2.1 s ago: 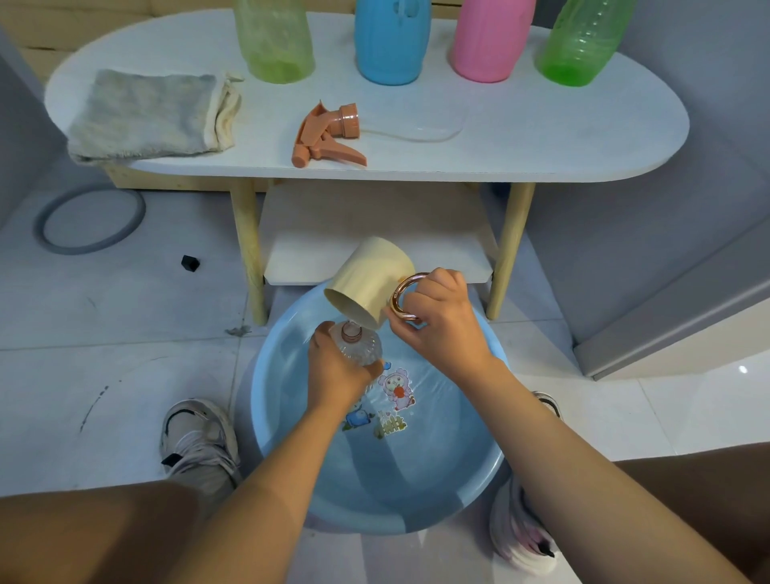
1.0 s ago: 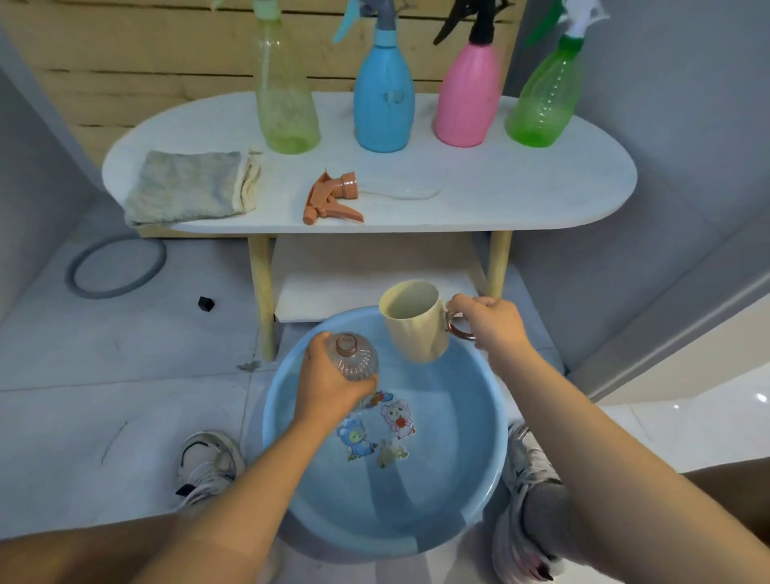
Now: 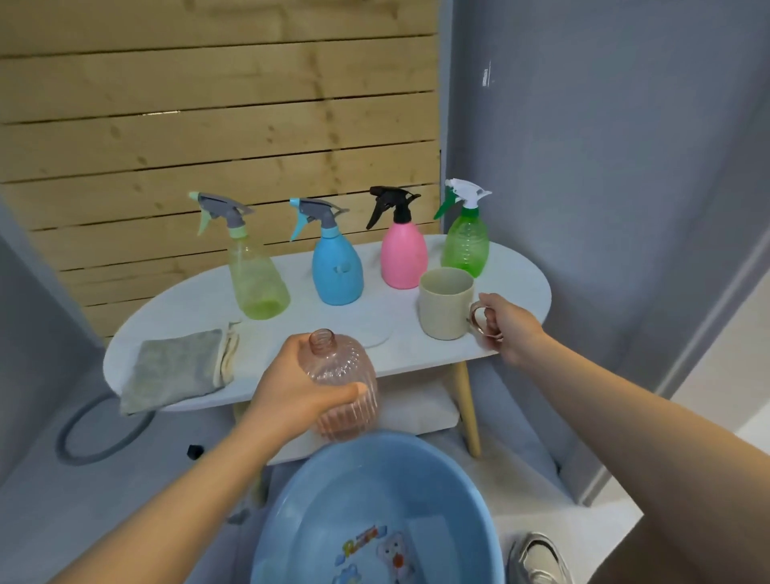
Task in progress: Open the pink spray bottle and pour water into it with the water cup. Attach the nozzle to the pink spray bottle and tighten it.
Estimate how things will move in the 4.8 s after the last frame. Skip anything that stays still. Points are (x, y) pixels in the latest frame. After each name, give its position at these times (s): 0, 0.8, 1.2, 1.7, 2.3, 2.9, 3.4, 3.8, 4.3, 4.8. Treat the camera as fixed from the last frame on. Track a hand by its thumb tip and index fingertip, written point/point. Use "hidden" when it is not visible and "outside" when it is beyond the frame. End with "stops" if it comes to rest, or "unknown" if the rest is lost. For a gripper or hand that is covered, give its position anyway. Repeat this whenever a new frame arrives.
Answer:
translucent pink ribbed bottle: (338, 385) (337, 382) (345, 375) (355, 366) (367, 339) (337, 320) stops
orange spray nozzle with tube: (295, 352) (295, 352) (295, 352) (308, 356) (262, 309) (251, 225) (231, 190) (236, 211) (242, 231) (316, 235)
left hand: (358, 387)/(326, 339) (364, 382)/(328, 335) (373, 384)/(348, 338) (308, 343)/(299, 341) (255, 299)/(252, 262) (254, 213)/(241, 187) (224, 169)/(213, 153) (224, 192)/(230, 186) (232, 216)/(229, 206) (317, 228)/(314, 211)
right hand: (479, 297)/(491, 314) (400, 378)/(390, 319) (344, 433)/(353, 333) (344, 403)/(365, 327) (354, 370)/(378, 303) (312, 339)/(359, 280) (324, 259)/(320, 257) (338, 249)/(331, 251) (336, 268)/(335, 270) (346, 246)/(344, 215)

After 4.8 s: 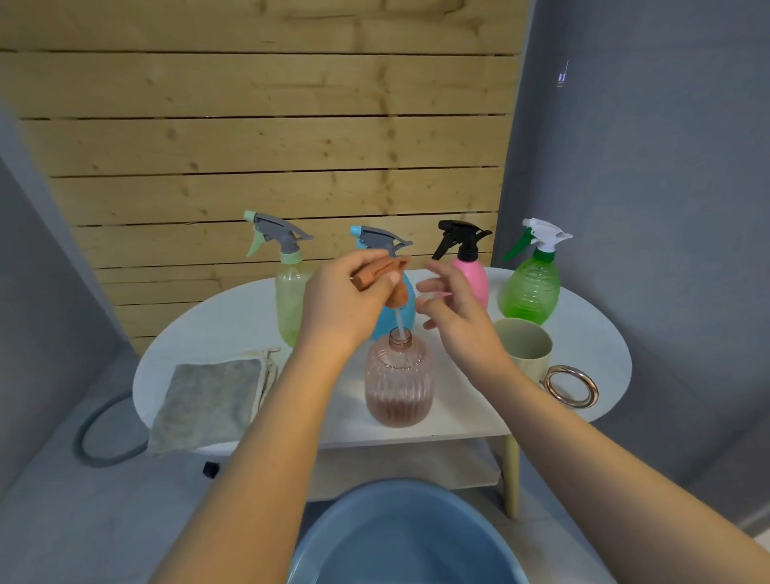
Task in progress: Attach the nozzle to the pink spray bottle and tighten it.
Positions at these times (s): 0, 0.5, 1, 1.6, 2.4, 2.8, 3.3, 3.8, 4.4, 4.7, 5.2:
orange spray nozzle with tube: (383, 276) (396, 306) (385, 310) (396, 305) (403, 308) stops
left hand: (391, 274)/(388, 252) (394, 312)/(404, 293) (402, 369)/(357, 316) (401, 363)/(396, 320) (402, 361)/(395, 321) (402, 361)/(398, 322) (402, 361)/(398, 323) (401, 362)/(391, 320) (404, 362)/(382, 320) (402, 360)/(376, 321) (407, 363)/(382, 328)
right hand: (419, 294)/(420, 258) (402, 312)/(388, 292) (392, 331)/(395, 322) (381, 331)/(391, 325) (379, 342)/(401, 323) (380, 339)/(402, 324) (388, 334)/(389, 321) (386, 334)/(402, 325) (393, 332)/(390, 333) (388, 333)/(388, 322) (387, 336)/(386, 323)

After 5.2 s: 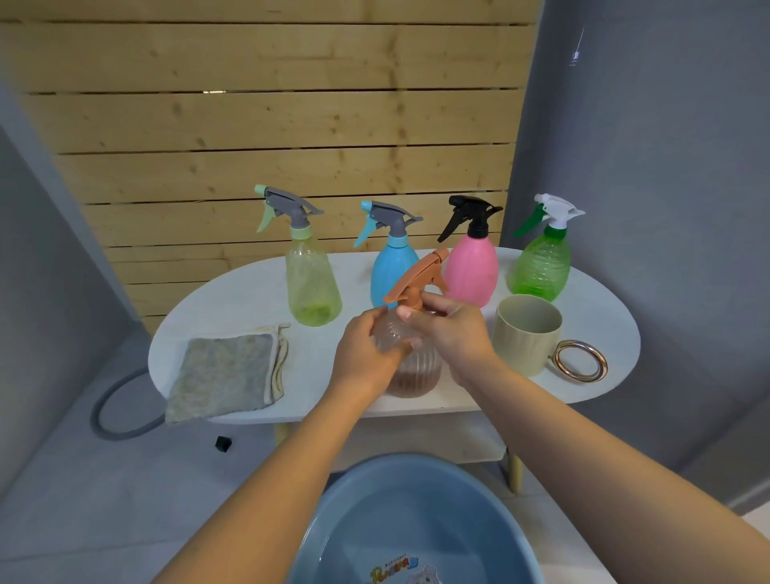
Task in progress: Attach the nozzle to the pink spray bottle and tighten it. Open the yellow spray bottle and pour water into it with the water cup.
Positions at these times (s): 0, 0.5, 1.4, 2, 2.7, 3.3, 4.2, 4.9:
translucent pink ribbed bottle: (408, 354) (404, 357) (221, 292) (237, 294) stops
orange spray nozzle with tube: (417, 278) (410, 284) (192, 232) (208, 236) stops
translucent yellow-green bottle: (313, 282) (313, 282) (313, 282) (313, 282) (314, 284) (429, 417) (475, 416) (439, 383)
gray and light green spray nozzle with tube: (289, 206) (289, 206) (289, 206) (289, 206) (293, 208) (325, 356) (379, 368) (344, 373)
left hand: (418, 335)/(393, 303) (411, 375)/(390, 320) (244, 278)/(202, 272) (243, 277)/(210, 286) (287, 270)/(294, 254) (343, 351)/(333, 323) (364, 396)/(373, 346) (322, 329)/(328, 334)
right hand: (399, 309)/(398, 296) (421, 329)/(420, 319) (245, 277)/(243, 273) (266, 264)/(256, 285) (298, 276)/(323, 245) (394, 433)/(393, 365) (437, 425)/(429, 355) (429, 408)/(410, 340)

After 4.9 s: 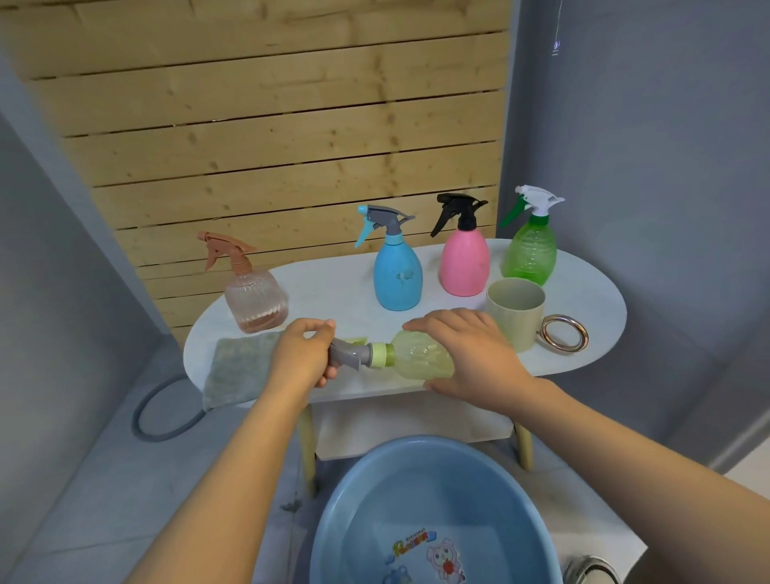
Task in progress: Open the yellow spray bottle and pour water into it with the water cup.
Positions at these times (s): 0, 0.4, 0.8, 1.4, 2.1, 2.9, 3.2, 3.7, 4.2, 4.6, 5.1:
cream mug with metal ring handle: (515, 312) (515, 312) (515, 312) (515, 312) (515, 312) (511, 314) (507, 323) (465, 428) (461, 530) (455, 532) (442, 551)
translucent yellow-green bottle: (436, 359) (443, 364) (464, 353) (464, 363) (449, 355) (463, 353) (459, 366) (397, 472) (390, 546) (392, 574) (387, 569)
gray and light green spray nozzle with tube: (351, 354) (358, 350) (308, 335) (330, 343) (353, 352) stops
left hand: (330, 318)/(336, 322) (358, 346)/(353, 345) (295, 323)/(305, 344) (328, 338)/(331, 355) (451, 365)/(430, 316) (493, 340)/(449, 308) (494, 363)/(451, 322) (428, 485)/(399, 436) (414, 552)/(381, 519) (413, 559)/(377, 536) (407, 561)/(371, 534)
right hand: (426, 379)/(406, 322) (431, 388)/(415, 325) (446, 373)/(444, 314) (431, 355)/(458, 312) (437, 332)/(445, 302) (560, 324)/(555, 322) (558, 321)/(549, 329) (504, 406)/(524, 426) (469, 504)/(484, 518) (471, 522)/(464, 516) (469, 548)/(453, 539)

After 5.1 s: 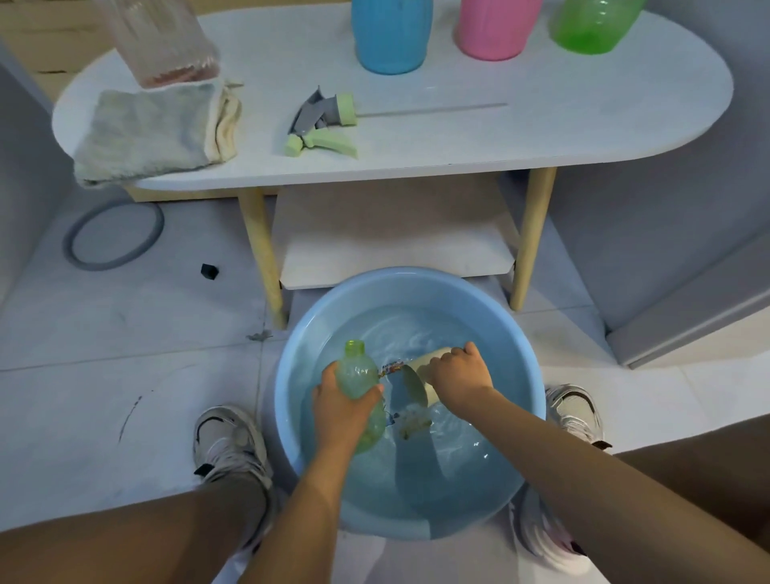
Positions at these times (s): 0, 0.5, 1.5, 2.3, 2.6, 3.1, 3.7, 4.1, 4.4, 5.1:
cream mug with metal ring handle: (421, 378) (420, 370) (426, 306) (424, 302) (425, 303) (423, 300) (422, 299) (422, 296) (423, 294) (422, 288)
translucent yellow-green bottle: (361, 391) (361, 381) (384, 364) (385, 362) stops
left hand: (383, 385)/(344, 360) (382, 378)/(346, 353) (407, 369)/(372, 336) (409, 366)/(372, 333) (410, 365)/(372, 333) (407, 368)/(374, 336) (409, 365)/(372, 331) (410, 365)/(376, 331) stops
right hand: (452, 375)/(434, 367) (446, 356)/(451, 370) (460, 303)/(488, 324) (457, 296)/(482, 323) (456, 296)/(482, 323) (453, 294)/(484, 320) (449, 296)/(478, 318) (447, 297)/(474, 317) (447, 295)/(474, 315) (445, 295)/(467, 313)

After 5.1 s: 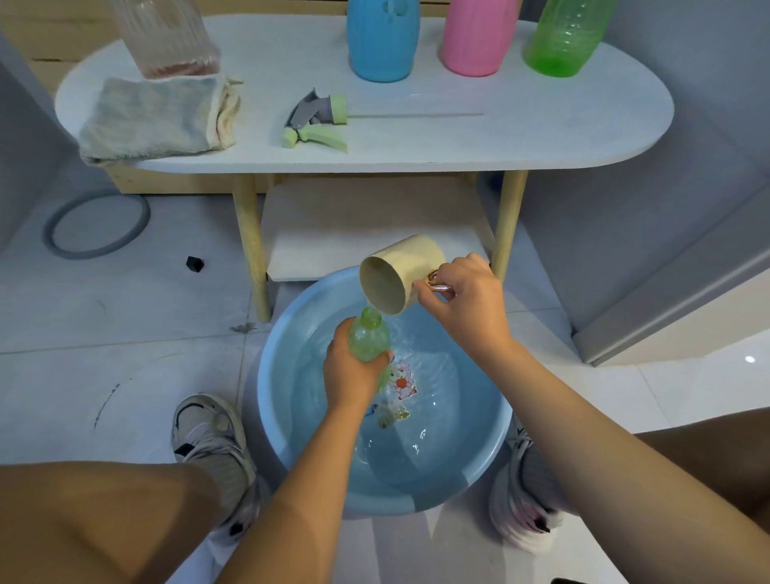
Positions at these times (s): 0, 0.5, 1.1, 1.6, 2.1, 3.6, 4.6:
cream mug with metal ring handle: (401, 275) (397, 271) (390, 268) (421, 296) (415, 368) (386, 296) (385, 285)
translucent yellow-green bottle: (369, 344) (369, 345) (369, 345) (359, 346) (339, 357) (358, 350) (358, 351)
left hand: (389, 348)/(360, 319) (389, 348)/(361, 321) (389, 347)/(360, 322) (383, 350)/(347, 330) (365, 354)/(329, 331) (379, 353)/(349, 323) (381, 353)/(349, 324)
right hand: (421, 282)/(441, 299) (417, 277)/(438, 298) (411, 280)/(436, 298) (440, 290)/(453, 308) (428, 358)/(421, 360) (416, 292)/(444, 310) (413, 285)/(432, 301)

